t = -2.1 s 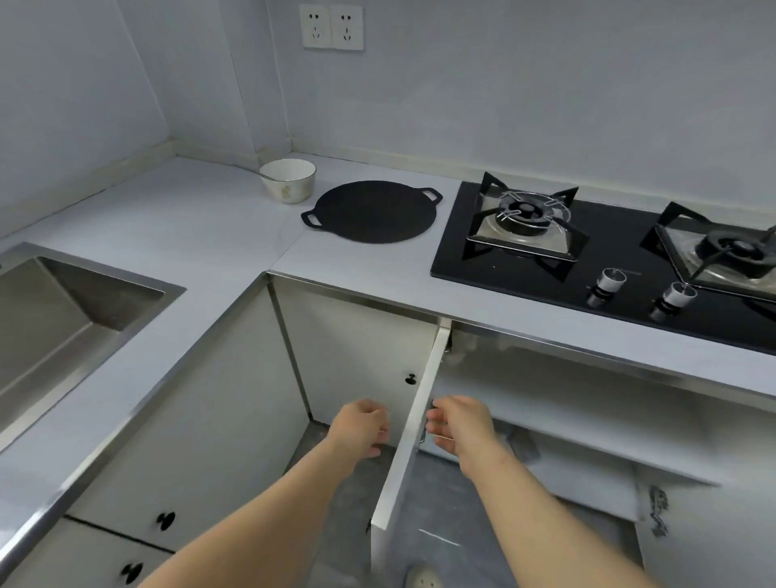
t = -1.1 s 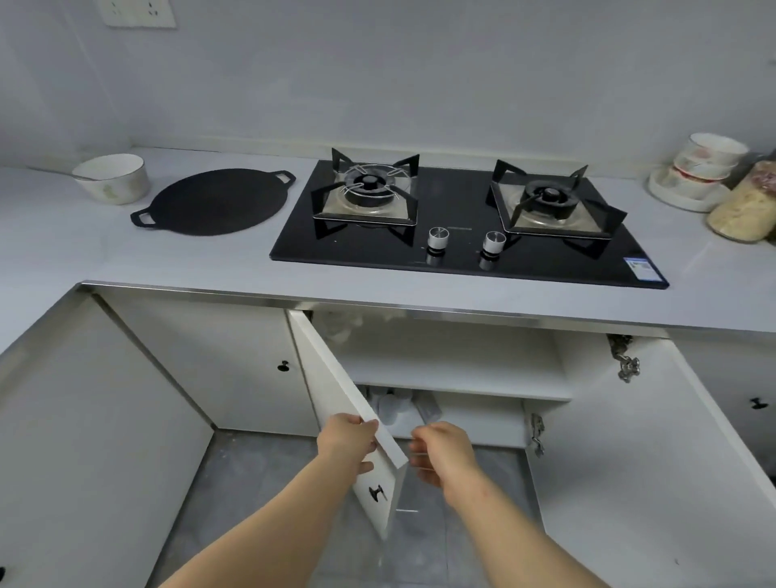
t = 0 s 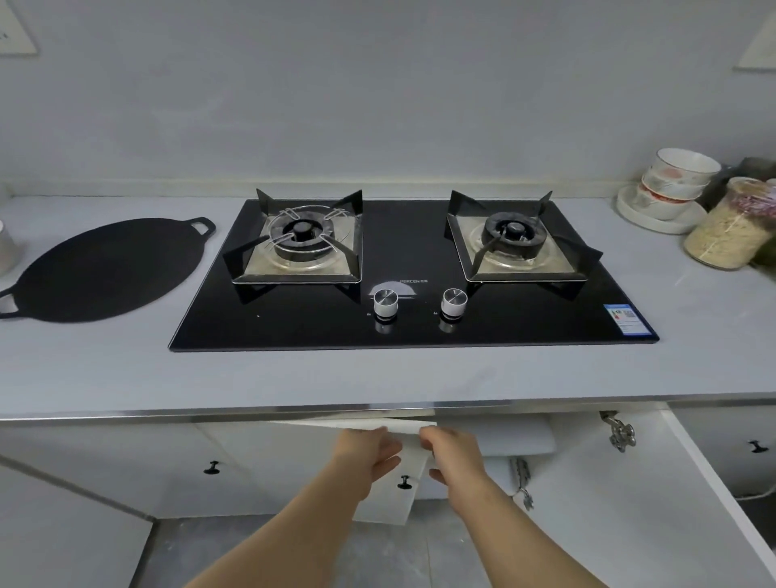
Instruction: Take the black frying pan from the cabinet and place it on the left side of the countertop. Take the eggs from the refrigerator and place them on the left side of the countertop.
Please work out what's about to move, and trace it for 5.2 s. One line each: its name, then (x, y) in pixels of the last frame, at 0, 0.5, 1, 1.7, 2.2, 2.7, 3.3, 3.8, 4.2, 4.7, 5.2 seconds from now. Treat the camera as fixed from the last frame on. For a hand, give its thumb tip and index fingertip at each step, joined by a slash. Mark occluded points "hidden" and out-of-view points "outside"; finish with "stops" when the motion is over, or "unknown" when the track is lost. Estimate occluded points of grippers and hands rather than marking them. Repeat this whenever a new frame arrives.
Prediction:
white cabinet door with black knob: (649, 509) (649, 509) (649, 509) (622, 544) (612, 540) (562, 510) (531, 462) (532, 456) (536, 450) (547, 450) (565, 495)
left hand: (385, 431)/(388, 435) (378, 424)/(378, 417) (460, 473)/(467, 464) outside outside (572, 575)/(580, 576) (442, 482)/(450, 483) (418, 455)/(422, 438) (421, 432)/(419, 408) (432, 422)/(440, 408) (637, 390)/(643, 391)
right hand: (422, 437)/(426, 448) (413, 427)/(407, 422) (506, 497)/(493, 489) outside outside outside (476, 496)/(466, 490) (460, 448)/(445, 436) (453, 424)/(445, 407) (460, 415)/(454, 406) (693, 409)/(683, 404)

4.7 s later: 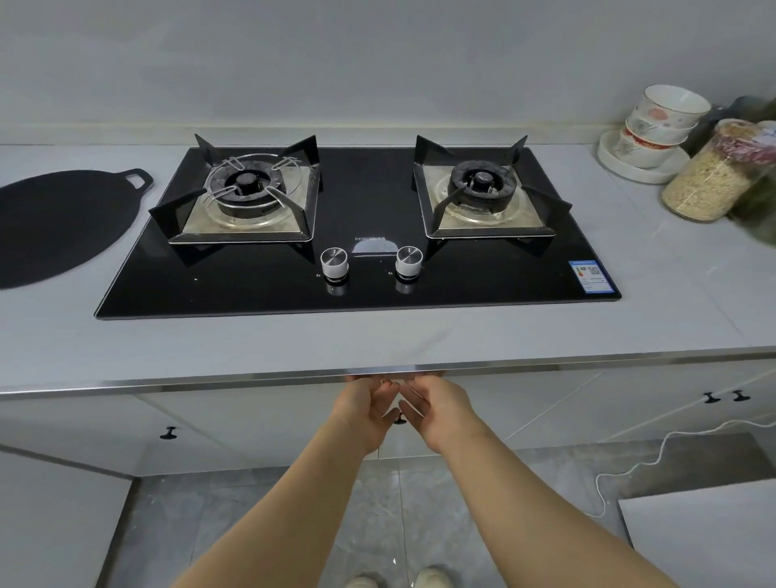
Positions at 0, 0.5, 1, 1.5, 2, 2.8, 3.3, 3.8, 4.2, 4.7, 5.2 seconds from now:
white cabinet door with black knob: (495, 412) (502, 460) stops
left hand: (380, 387)/(387, 374) (582, 354)/(589, 354) outside outside outside unknown
right hand: (409, 379)/(403, 371) (639, 372)/(629, 367) outside unknown

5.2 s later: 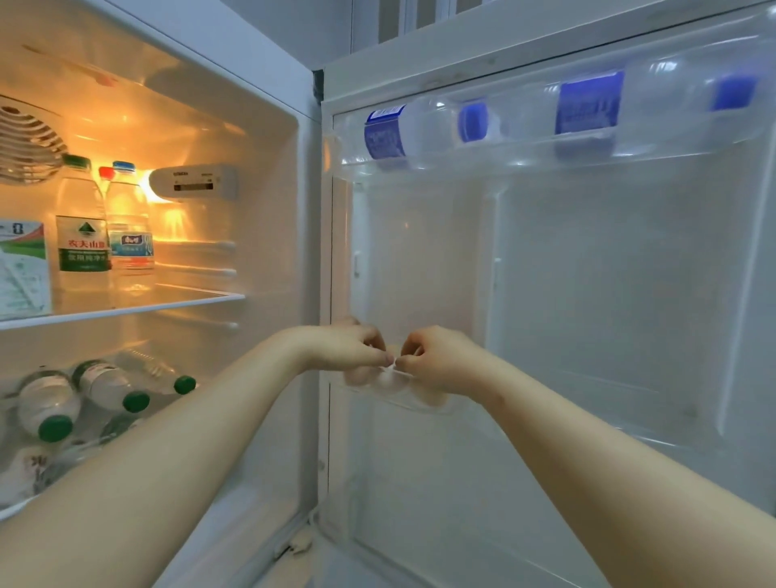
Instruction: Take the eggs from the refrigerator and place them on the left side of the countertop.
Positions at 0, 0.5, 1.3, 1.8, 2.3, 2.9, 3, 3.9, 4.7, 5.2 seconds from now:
brown egg: (358, 375) (357, 373) (365, 358) (364, 362) (364, 352) (333, 312) (323, 318) hidden hidden hidden
light brown egg: (429, 392) (433, 389) (440, 385) (443, 384) (435, 358) (461, 305) (461, 312) hidden hidden hidden
left hand: (393, 359)/(383, 359) (374, 358)/(385, 360) (382, 350)/(371, 332) (377, 351)/(375, 360) (384, 353)/(376, 335) (360, 290)/(351, 291) (343, 292)/(340, 298) unknown
right hand: (396, 356)/(398, 359) (410, 368)/(406, 366) (407, 375)/(406, 363) (411, 388)/(421, 378) (413, 374)/(417, 364) (423, 286)/(437, 294) (419, 291)/(428, 304) unknown

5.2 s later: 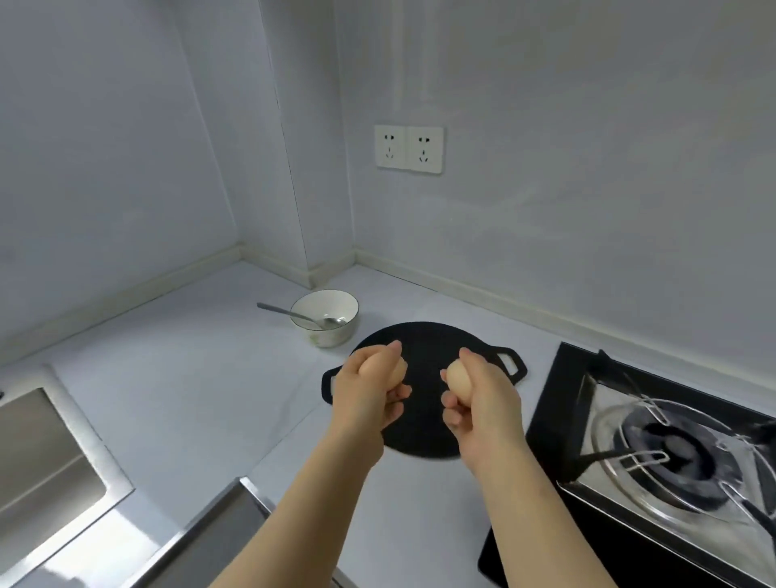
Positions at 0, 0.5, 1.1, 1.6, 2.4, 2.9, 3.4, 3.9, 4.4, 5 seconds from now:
brown egg: (384, 370) (271, 350) (256, 348) (248, 347) (228, 356) (224, 355) (224, 357) (224, 356) (215, 351) (215, 351)
light brown egg: (461, 379) (333, 356) (292, 349) (280, 355) (259, 352) (260, 352) (262, 352) (263, 352) (255, 347) (255, 347)
left hand: (398, 341)/(401, 349) (282, 332)/(285, 339) (262, 350)/(265, 336) (257, 349)/(268, 340) (230, 364)/(239, 356) (227, 361)/(236, 350) (230, 371)/(233, 345) (233, 366)/(230, 342) (226, 344)/(224, 321) (358, 336)/(364, 324)
right hand: (454, 353)/(450, 362) (326, 339)/(328, 346) (284, 352)/(286, 345) (265, 360)/(277, 343) (250, 357)/(258, 341) (252, 355)/(263, 336) (256, 360)/(267, 336) (254, 364)/(268, 334) (260, 354)/(276, 333) (389, 349)/(383, 339)

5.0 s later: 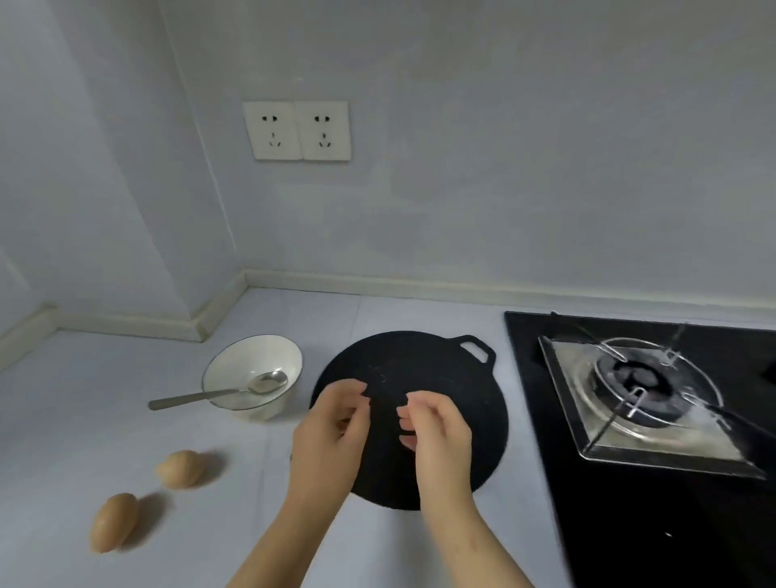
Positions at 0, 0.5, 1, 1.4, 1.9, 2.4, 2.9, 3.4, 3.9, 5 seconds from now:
left hand: (363, 401)/(370, 384) outside unknown
right hand: (409, 402)/(401, 393) outside unknown

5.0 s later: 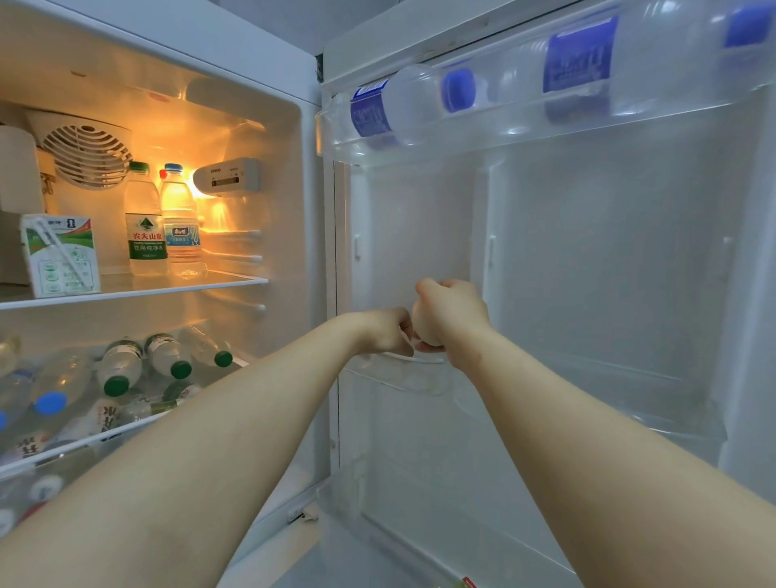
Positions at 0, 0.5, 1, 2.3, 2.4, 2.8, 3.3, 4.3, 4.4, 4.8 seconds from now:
beige egg: (400, 343) (391, 329) (348, 304) hidden hidden hidden hidden hidden hidden hidden
left hand: (408, 352)/(408, 343) (408, 323)/(403, 328) (352, 278)/(354, 280) unknown

